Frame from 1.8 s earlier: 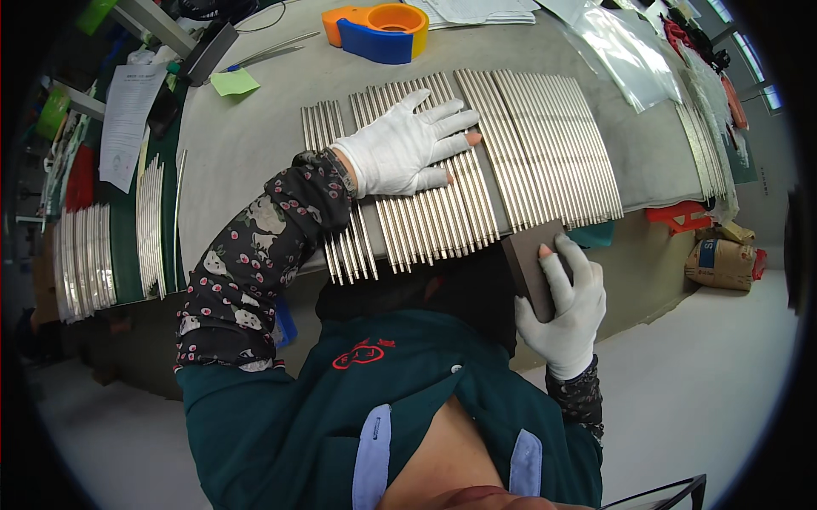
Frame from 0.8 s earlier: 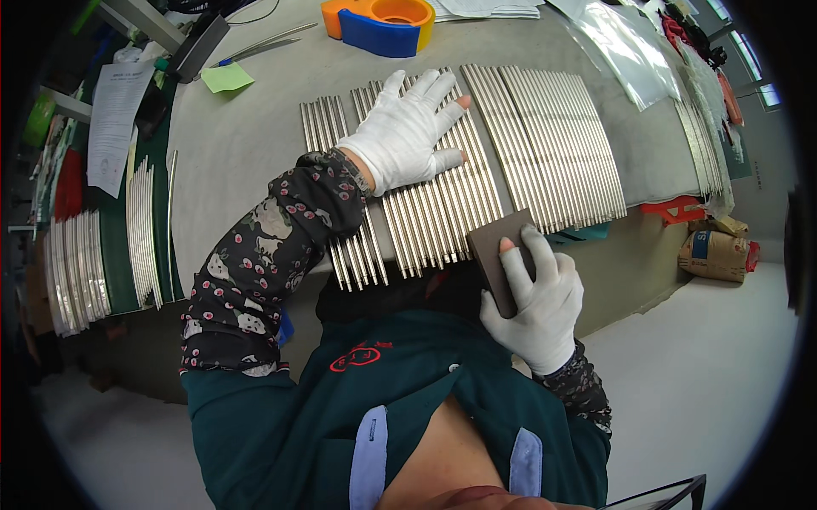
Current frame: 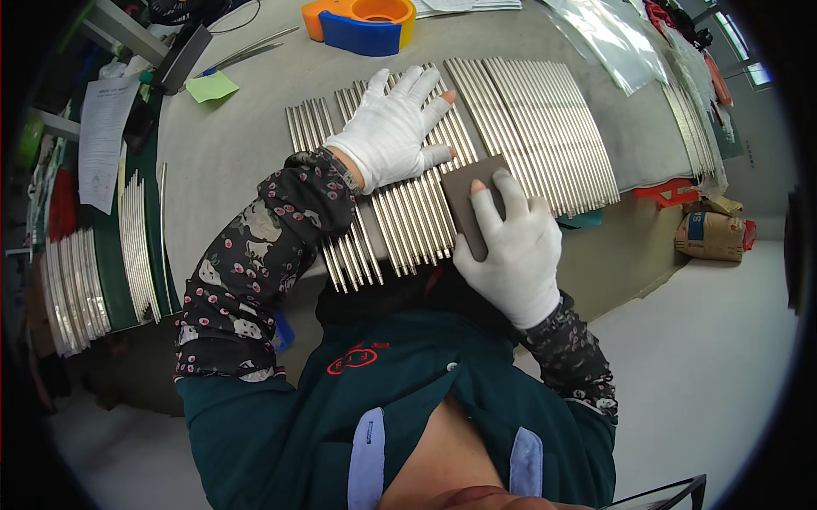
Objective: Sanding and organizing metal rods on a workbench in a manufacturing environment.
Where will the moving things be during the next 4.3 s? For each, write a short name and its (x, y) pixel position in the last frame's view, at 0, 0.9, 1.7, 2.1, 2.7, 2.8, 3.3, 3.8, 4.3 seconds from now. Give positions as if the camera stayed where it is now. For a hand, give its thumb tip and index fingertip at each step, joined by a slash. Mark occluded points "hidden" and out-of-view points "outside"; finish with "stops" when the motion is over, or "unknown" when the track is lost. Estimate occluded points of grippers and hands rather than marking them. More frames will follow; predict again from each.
dark brown sanding block: (479, 201) (501, 279) (485, 258) (477, 247) (486, 265) (497, 265) (473, 257) (499, 272) (486, 268)
left hand: (451, 150)/(446, 90) (424, 151)/(422, 93) (442, 151)/(436, 89) (442, 154)/(436, 92) unknown
right hand: (472, 247)/(484, 196) (496, 320)/(500, 273) (478, 290)/(485, 239) (466, 275)/(475, 225) (479, 300)/(483, 249) (487, 306)/(493, 255) (462, 282)/(469, 231) (494, 312)/(501, 264) (484, 308)/(486, 258)

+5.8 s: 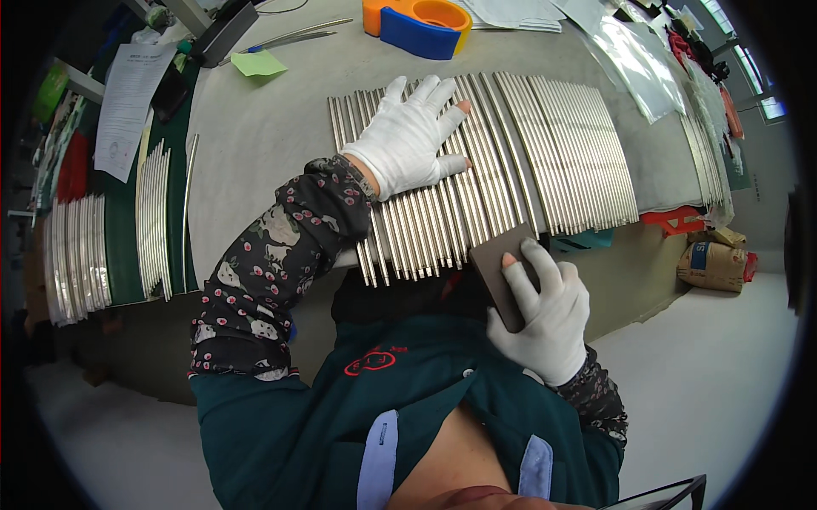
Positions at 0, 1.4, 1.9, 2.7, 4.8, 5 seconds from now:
dark brown sanding block: (508, 272) (543, 260) (486, 274) (450, 277) (499, 272) (502, 273)
batch of shiny metal rods: (433, 182) (400, 179) (404, 184) (405, 186) (411, 182) (420, 181)
left hand: (463, 161)/(460, 99) (420, 291)/(403, 183) (372, 210)/(394, 139) (382, 213)/(403, 144) (392, 202)/(406, 140) (405, 196)/(418, 135)
right hand: (497, 303)/(508, 251) (535, 294)/(553, 242) (480, 313)/(489, 261) (439, 309)/(446, 256) (493, 310)/(505, 260) (496, 310)/(508, 260)

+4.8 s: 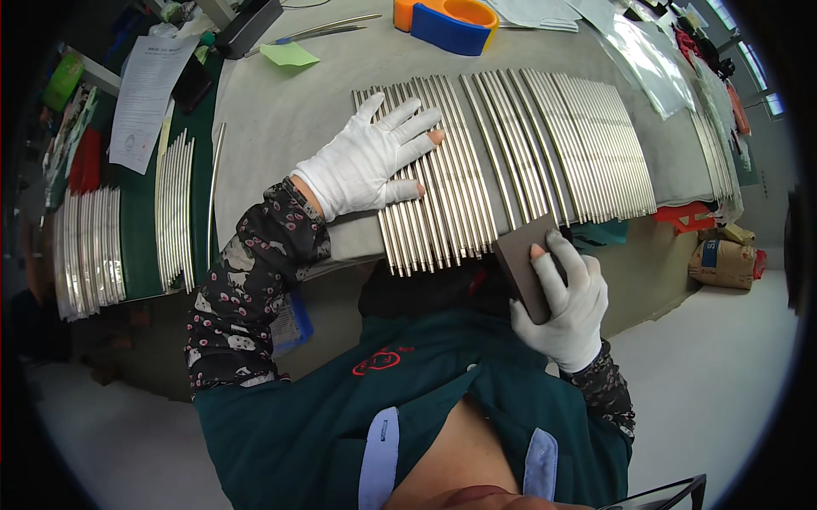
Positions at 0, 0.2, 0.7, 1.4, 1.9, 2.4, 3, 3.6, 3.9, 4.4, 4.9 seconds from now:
dark brown sanding block: (529, 263) (532, 264) (522, 265) (506, 266) (495, 288) (487, 284) (452, 238) (510, 274) (611, 257) (635, 251) (641, 240)
batch of shiny metal rods: (440, 176) (449, 175) (448, 177) (451, 177) (464, 169) (458, 168) (461, 164) (467, 166) (473, 169) (472, 170) (495, 153)
left hand: (422, 194)/(435, 135) (434, 190)/(446, 130) (434, 194)/(446, 131) (437, 192)/(450, 132) (426, 183)/(441, 120) (411, 189)/(427, 131) (422, 183)/(435, 129) (421, 181)/(435, 129) (462, 180)/(482, 118) (472, 187)/(500, 132) (535, 174)/(565, 120)
right hand: (521, 302)/(536, 250) (523, 302)/(539, 250) (515, 304)/(529, 253) (502, 304)/(510, 249) (498, 323)/(497, 278) (492, 320)/(487, 276) (450, 285)/(458, 230) (512, 313)/(515, 264) (589, 288)/(619, 241) (612, 280)/(641, 240) (621, 268)/(650, 229)

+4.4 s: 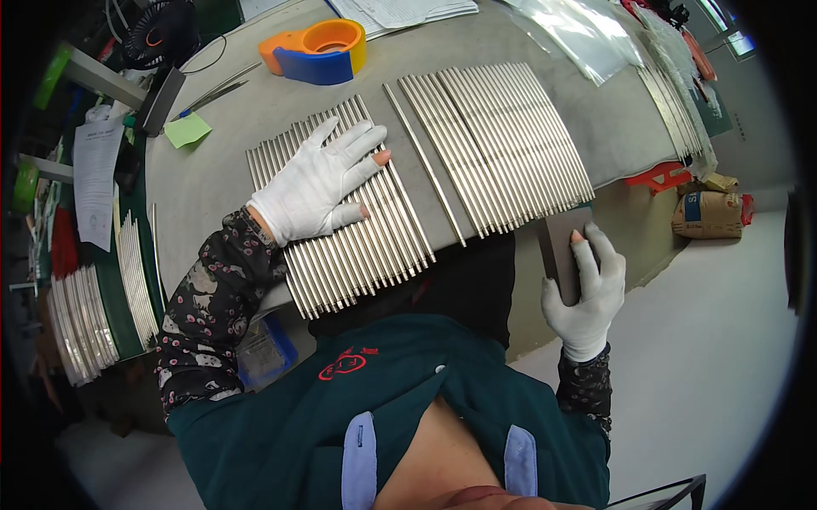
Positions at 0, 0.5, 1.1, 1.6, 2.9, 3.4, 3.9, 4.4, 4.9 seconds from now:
dark brown sanding block: (567, 251) (574, 237) (608, 116) (605, 107) stops
batch of shiny metal rods: (370, 198) (381, 181) (376, 195) (368, 198) (412, 188) (410, 186) (398, 185) (389, 193) (376, 196)
left hand: (372, 215)/(395, 149) (433, 189)/(462, 119) (410, 257)/(439, 189) (302, 233)/(297, 167) (459, 190)/(461, 127) (274, 220)/(255, 151) (227, 246)/(201, 205) (242, 246)/(214, 205) (251, 244)/(220, 200)
right hand: (552, 280)/(576, 235) (561, 266)/(586, 220) (593, 136)/(616, 109) (520, 151)/(526, 101) (532, 150)/(525, 117) (541, 165)/(532, 131) (545, 171)/(543, 151) (481, 247)/(474, 176) (458, 221)/(450, 145)

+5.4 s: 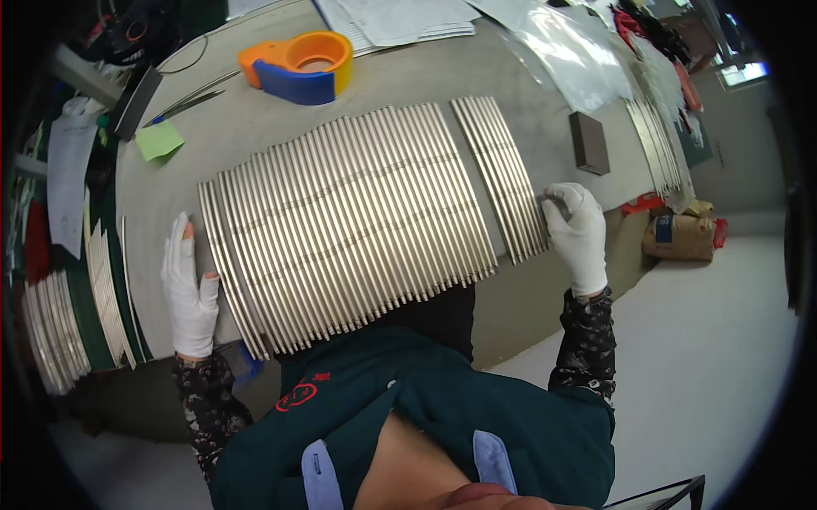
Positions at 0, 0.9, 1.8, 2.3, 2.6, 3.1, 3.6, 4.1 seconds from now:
batch of shiny metal rods: (351, 223) (351, 223) (351, 223) (342, 222) (340, 223) (334, 221) (323, 229) (320, 230)
right hand: (542, 211)/(542, 194) (535, 226)/(536, 217) (510, 238)/(515, 223) (489, 251)/(490, 236) (483, 253)/(484, 234) (469, 257)/(467, 229) (464, 256)/(455, 220) (459, 271)/(432, 256)

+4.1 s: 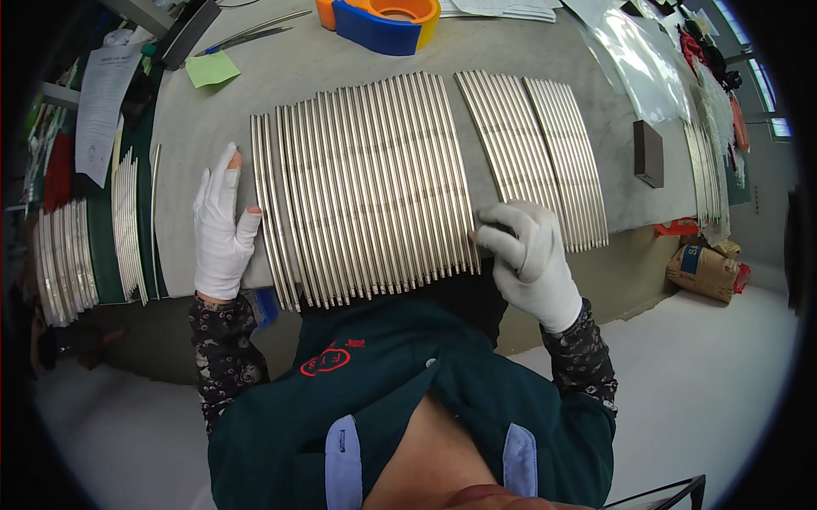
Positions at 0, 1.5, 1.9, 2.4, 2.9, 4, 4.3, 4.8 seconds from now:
batch of shiny metal rods: (368, 187) (341, 198) (334, 198) (326, 200) (323, 201) (404, 176) (396, 180) (388, 171)
left hand: (262, 204)/(235, 152) (271, 203)/(244, 149) (276, 205)/(244, 150) (275, 207)/(244, 149) (280, 203)/(256, 154) (275, 196)/(263, 158) stops
right hand: (507, 251)/(487, 230) (459, 253)/(442, 239) (444, 254)/(430, 241) (426, 252)/(407, 237) (406, 249)/(395, 234) (360, 233)/(341, 224) (345, 232)/(323, 225) (316, 225)/(295, 218)

